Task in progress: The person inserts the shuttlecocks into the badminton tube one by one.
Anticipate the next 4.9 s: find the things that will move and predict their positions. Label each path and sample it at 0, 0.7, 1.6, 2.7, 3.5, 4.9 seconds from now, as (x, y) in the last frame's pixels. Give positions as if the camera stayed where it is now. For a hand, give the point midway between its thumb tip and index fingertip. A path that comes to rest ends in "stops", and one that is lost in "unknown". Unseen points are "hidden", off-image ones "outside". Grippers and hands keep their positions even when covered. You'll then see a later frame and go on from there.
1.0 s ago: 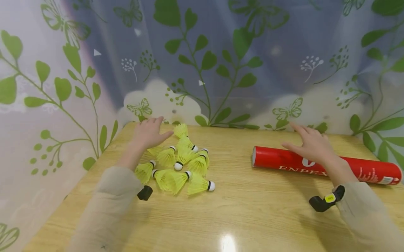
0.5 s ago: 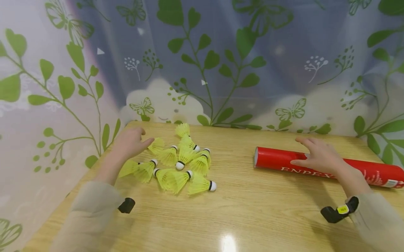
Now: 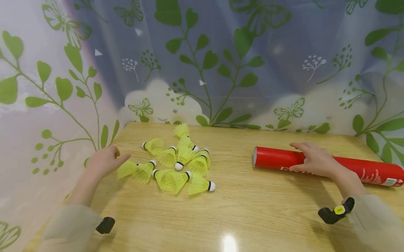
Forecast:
yellow shuttlecock: (128, 169) (128, 164) (131, 147) (214, 144) (236, 143) (251, 145)
left hand: (129, 156) (127, 168) (128, 150) (204, 149) (225, 148) (245, 149)

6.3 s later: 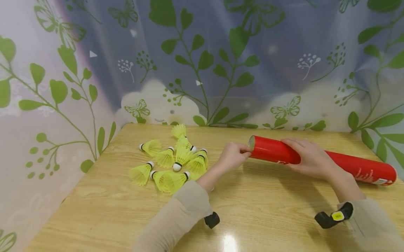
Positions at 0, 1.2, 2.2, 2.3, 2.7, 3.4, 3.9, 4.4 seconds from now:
yellow shuttlecock: (142, 173) (142, 173) (142, 173) (142, 173) (142, 173) (138, 169) (142, 159) (159, 150)
left hand: (249, 152) (199, 143) (146, 159) (144, 161) (142, 165) (137, 160) (140, 151) (154, 143)

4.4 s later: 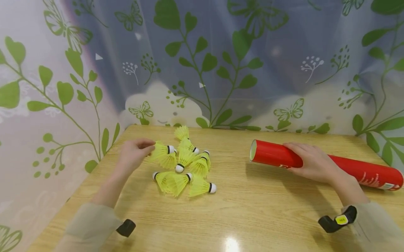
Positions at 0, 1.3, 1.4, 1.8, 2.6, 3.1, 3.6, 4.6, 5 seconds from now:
yellow shuttlecock: (162, 151) (221, 149) (225, 148) (239, 150) (249, 153) (249, 154) (250, 154) (252, 151) (251, 150)
left hand: (157, 145) (216, 143) (219, 143) (234, 147) (248, 151) (246, 153) (249, 157) (252, 154) (251, 154)

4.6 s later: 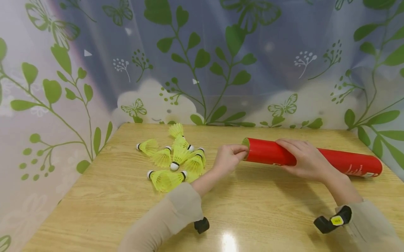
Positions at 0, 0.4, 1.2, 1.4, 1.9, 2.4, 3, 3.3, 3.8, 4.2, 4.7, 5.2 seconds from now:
yellow shuttlecock: (148, 147) (148, 147) (148, 147) (148, 147) (148, 147) (148, 147) (149, 146) (150, 146) (148, 148) (142, 149) (138, 144) (150, 141)
left hand: (247, 150) (246, 150) (213, 144) (202, 147) (176, 150) (152, 144) (148, 142) (150, 144) (143, 144) (135, 145) (132, 141) (143, 136)

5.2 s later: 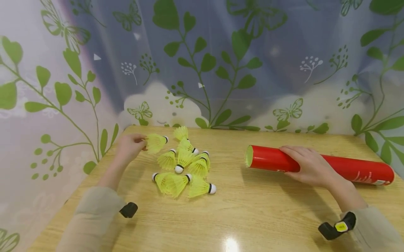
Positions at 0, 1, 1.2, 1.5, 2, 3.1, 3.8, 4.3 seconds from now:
yellow shuttlecock: (157, 143) (201, 145) (209, 148) (223, 152) (237, 155) (244, 155) (247, 154) (248, 154)
left hand: (149, 139) (190, 140) (199, 142) (212, 146) (226, 147) (236, 148) (241, 149) (244, 150)

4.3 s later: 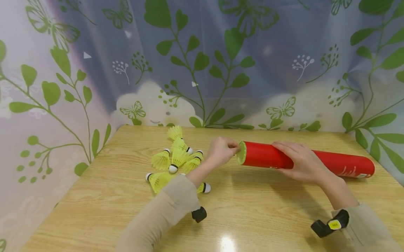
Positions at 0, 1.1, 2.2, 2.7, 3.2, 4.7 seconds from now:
yellow shuttlecock: (203, 188) (203, 188) (203, 188) (203, 188) (203, 188) (214, 165)
left hand: (238, 148) (239, 147) (200, 148) (188, 166) (191, 171) (209, 153)

